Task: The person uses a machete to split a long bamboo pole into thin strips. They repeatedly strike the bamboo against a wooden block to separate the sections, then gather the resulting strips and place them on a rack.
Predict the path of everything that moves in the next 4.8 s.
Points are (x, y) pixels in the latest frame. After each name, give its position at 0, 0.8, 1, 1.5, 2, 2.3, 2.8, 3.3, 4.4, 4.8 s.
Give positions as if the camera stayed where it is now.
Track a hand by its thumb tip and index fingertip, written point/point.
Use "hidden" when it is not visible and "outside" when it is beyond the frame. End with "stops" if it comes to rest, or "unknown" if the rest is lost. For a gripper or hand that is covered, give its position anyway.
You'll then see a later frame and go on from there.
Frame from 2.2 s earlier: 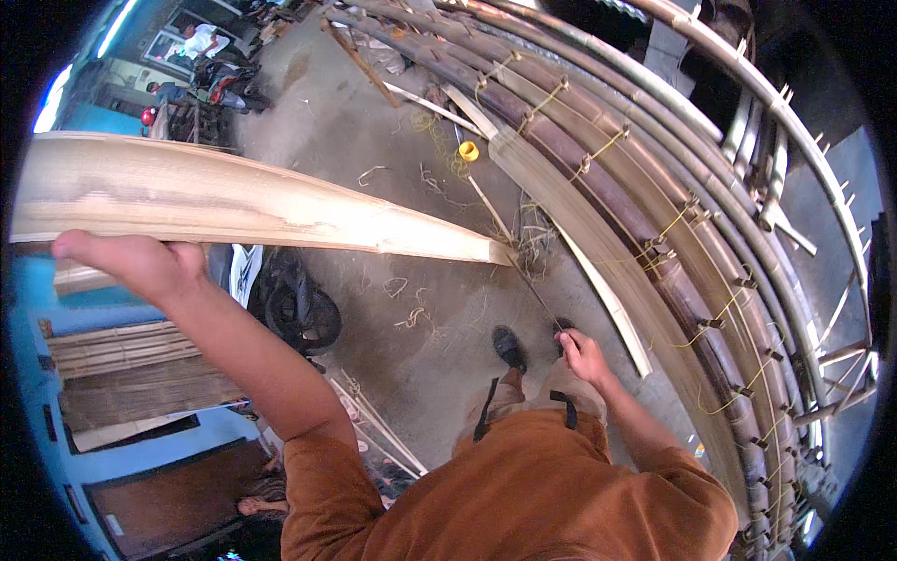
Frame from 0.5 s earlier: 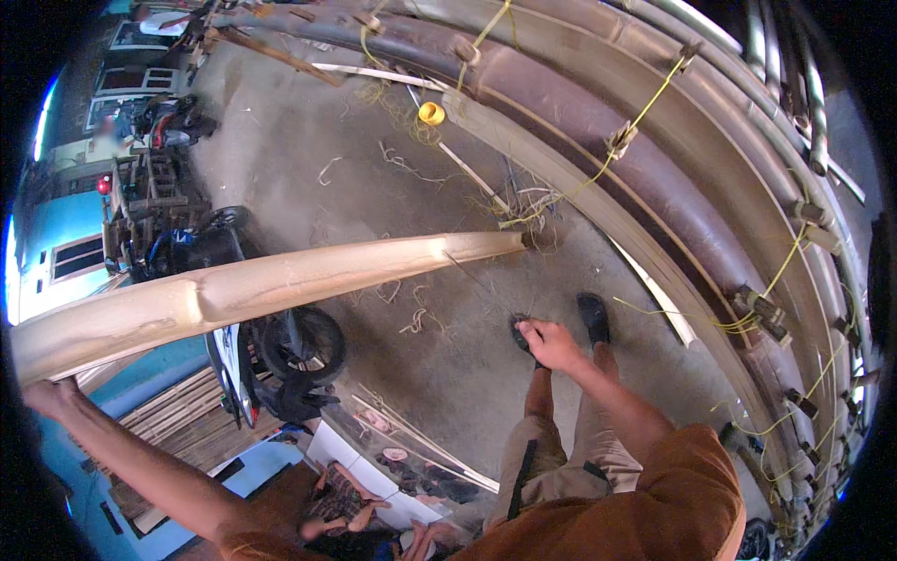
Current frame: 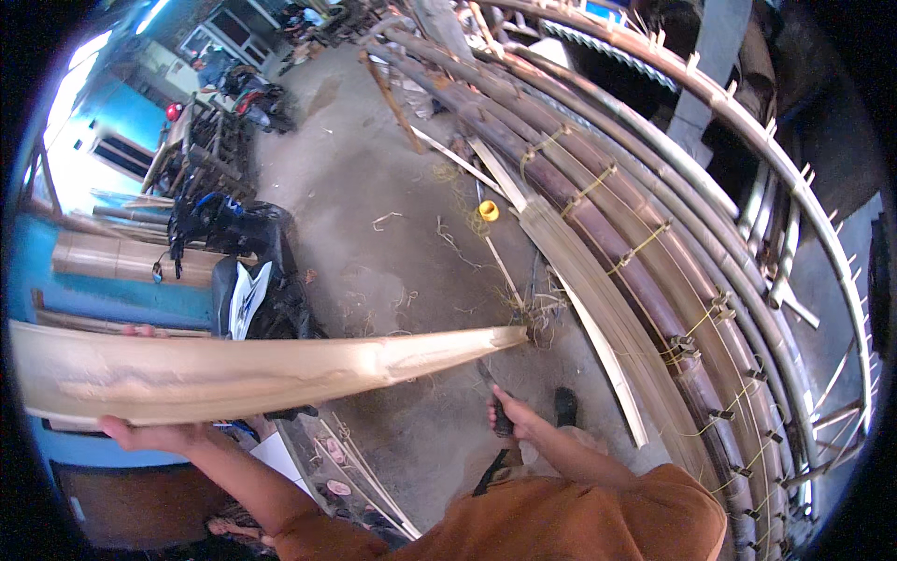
machete with black handle: (492, 388) (431, 305) (446, 248) (437, 242) (349, 353) (343, 373) (349, 354) (352, 378) (540, 463) outside
long split bamboo pole: (280, 373) (333, 349) (363, 287) (347, 312) (306, 367) (281, 376) (264, 395) (254, 397) outside outside
left hand: (102, 421)/(118, 334) (167, 518)/(138, 464) (195, 465)/(194, 441) (246, 481)/(251, 467) (254, 506)/(246, 482) (248, 494)/(239, 468) (243, 491)/(233, 470) (238, 494)/(227, 470) outside/(289, 550) outside
right hand: (496, 387)/(489, 405) (421, 283)/(426, 286) (432, 234)/(438, 236) (440, 233)/(445, 237) (363, 366)/(363, 352) (361, 386)/(362, 370) (377, 368)/(396, 350) (370, 394)/(382, 376) (531, 508)/(535, 488) outside

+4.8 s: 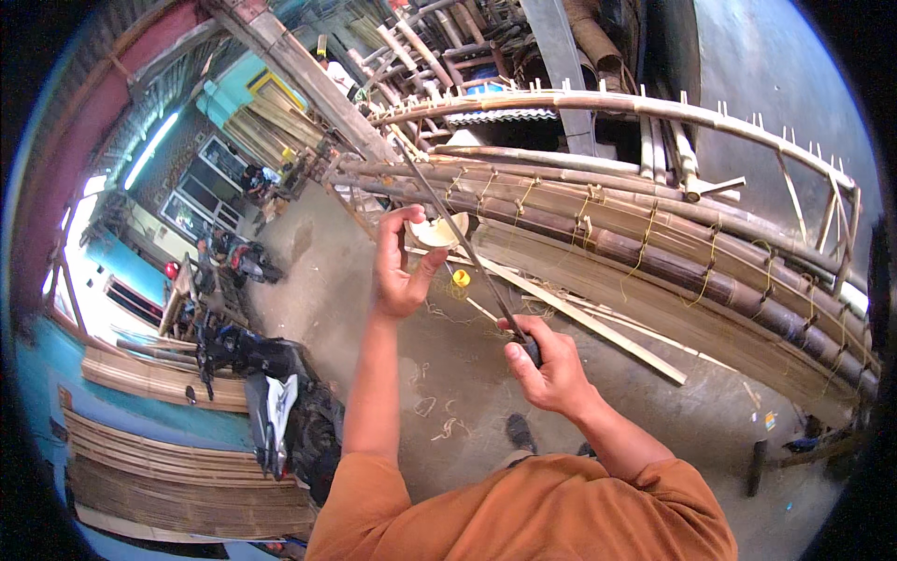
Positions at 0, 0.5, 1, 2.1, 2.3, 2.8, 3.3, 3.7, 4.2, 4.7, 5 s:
machete with black handle: (474, 259) (454, 260) (455, 262) (467, 252) (473, 248) (495, 247) (491, 256) (483, 247) (487, 248) (506, 248) (506, 260)
long split bamboo pole: (444, 230) (453, 234) (460, 233) (481, 233) (490, 232) (517, 227) (517, 227) (511, 236) (530, 228) stops
left hand: (444, 254)/(417, 214) (449, 257)/(424, 219) (452, 260)/(428, 222) (459, 251)/(442, 216) (468, 249)/(451, 213) (447, 218)/(436, 185) (466, 236)/(445, 197) (477, 249)/(458, 204) (419, 127)/(410, 77) (635, 152)/(641, 116) (575, 177)/(575, 162)
right hand: (509, 345)/(508, 322) (475, 344)/(484, 315) (464, 349)/(477, 321) (467, 332)/(484, 309) (471, 328)/(484, 308) (488, 316)/(495, 304) (487, 325)/(494, 311) (483, 328)/(490, 313) (482, 315)/(489, 301) (501, 304)/(506, 294) (495, 314)/(501, 309)

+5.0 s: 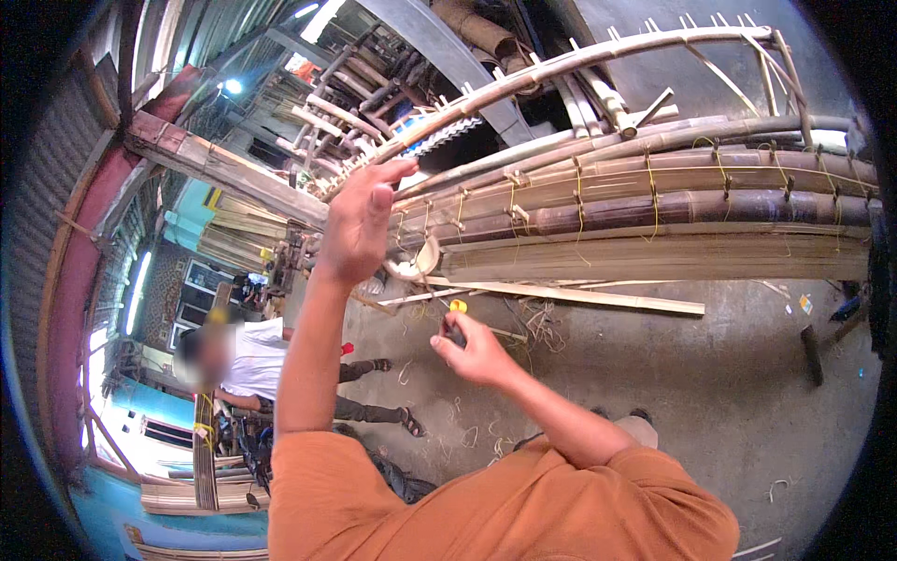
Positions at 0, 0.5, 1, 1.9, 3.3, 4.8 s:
machete with black handle: (428, 288) (449, 266) (470, 280) (439, 269) (331, 311) (299, 355)
long split bamboo pole: (416, 262) (453, 228) (477, 235) (452, 233) (266, 334) (276, 353)
left hand: (410, 197)/(416, 179) (452, 238)/(437, 231) (472, 245)/(465, 240) (447, 242)/(448, 229) (261, 340)/(251, 329) (283, 360)/(271, 355)
right hand: (435, 339)/(443, 332) (455, 304)/(451, 305) (474, 306)/(478, 304) (447, 298)/(456, 289) (379, 366)/(371, 351) (352, 379)/(348, 363)

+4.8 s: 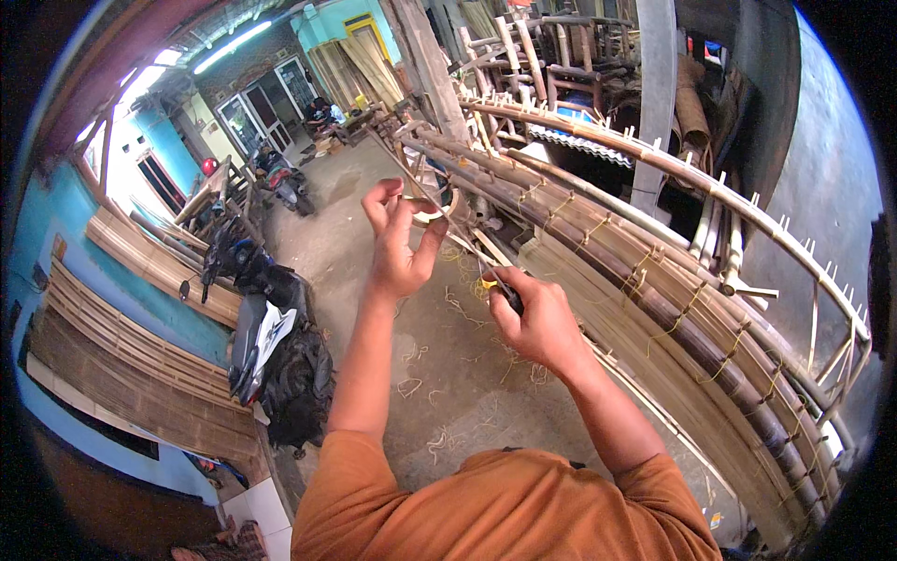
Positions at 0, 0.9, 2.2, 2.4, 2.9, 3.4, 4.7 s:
machete with black handle: (457, 231) (439, 225) (472, 252) (473, 192) (464, 174) (499, 154) (531, 307)
long split bamboo pole: (442, 210) (428, 208) (427, 225) (445, 173) (425, 145) (448, 137) (489, 196)
left hand: (433, 221)/(426, 205) (431, 220)/(423, 208) (440, 121)/(439, 120) (430, 165)/(415, 152) (425, 114)/(409, 113) (449, 88)/(436, 70) (539, 162)/(545, 156)
right hand: (497, 298)/(497, 279) (484, 295)/(487, 279) (503, 282)/(500, 270) (505, 223)/(515, 211) (481, 203)/(487, 194) (517, 191)/(529, 212) (486, 343)/(484, 330)

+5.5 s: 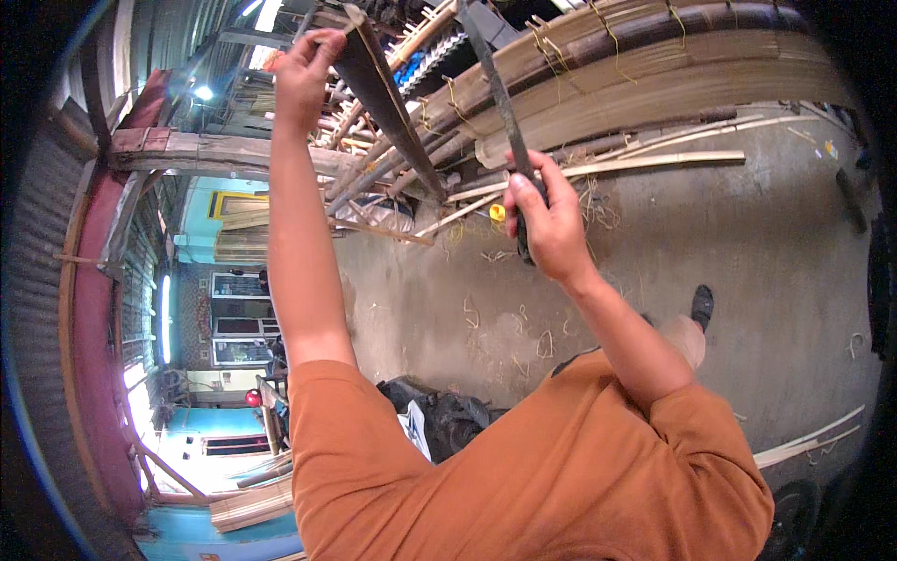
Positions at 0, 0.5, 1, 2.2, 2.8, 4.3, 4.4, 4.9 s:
machete with black handle: (510, 126) (515, 141) (500, 137) (497, 97) (506, 78) (531, 175) (539, 159) (524, 237)
long split bamboo pole: (385, 105) (395, 113) (398, 110) (476, 111) (488, 102) (542, 118) (549, 121) (441, 112)
left hand: (339, 40)/(341, 34) (352, 10)/(357, 11) (366, 28)/(367, 26) (456, 106)/(460, 97) (469, 93)/(471, 85) (554, 92)/(545, 87) (564, 91)/(558, 87) (422, 121)/(428, 110)
right hand: (512, 181)/(509, 160) (517, 182)/(510, 165) (504, 187)/(504, 169) (503, 194)/(512, 156) (508, 178)/(519, 145) (515, 191)/(516, 198) (535, 191)/(538, 186) (557, 291)/(548, 287)

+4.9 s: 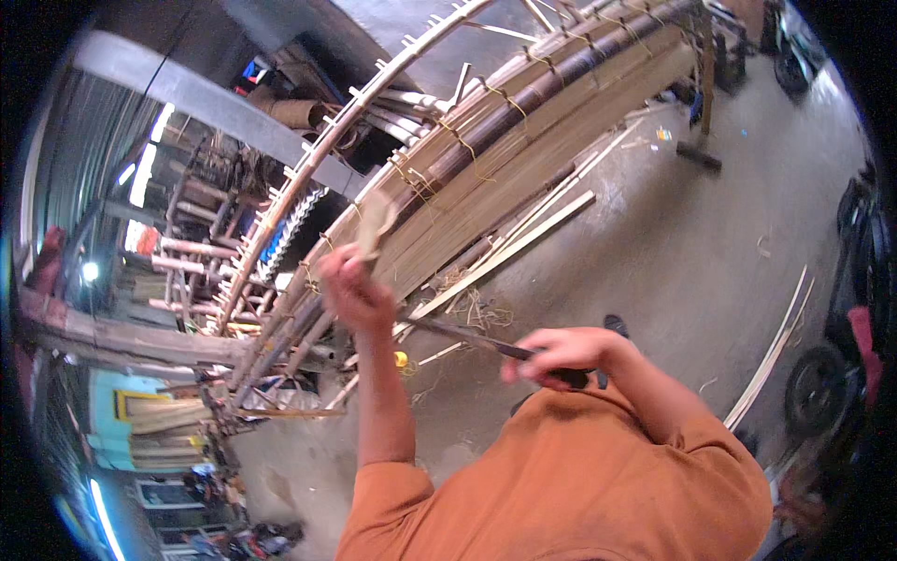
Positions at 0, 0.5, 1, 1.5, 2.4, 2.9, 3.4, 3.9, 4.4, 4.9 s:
machete with black handle: (484, 342) (475, 114) (413, 129) (331, 292) (273, 318) hidden hidden hidden hidden hidden
long split bamboo pole: (370, 250) (255, 354) (297, 424) (330, 476) (375, 458) (428, 456) (640, 376) (666, 402) (626, 382) (585, 320)
dark bamboo strip: hidden hidden hidden hidden hidden hidden hidden hidden (628, 437) outside
left hand: (356, 262)/(354, 252) (220, 431)/(183, 470) outside outside outside outside (781, 261)/(779, 303) (786, 334)/(783, 340) (781, 251)/(753, 246) (720, 174)/(703, 180)
right hand: (526, 378)/(512, 382) (500, 135)/(503, 117) (444, 150)/(431, 134) (377, 293)/(359, 286) (301, 370)/(285, 364) (394, 413)/(391, 420) (519, 436)/(518, 430) (721, 355)/(729, 389) (747, 393)/(729, 404) outside

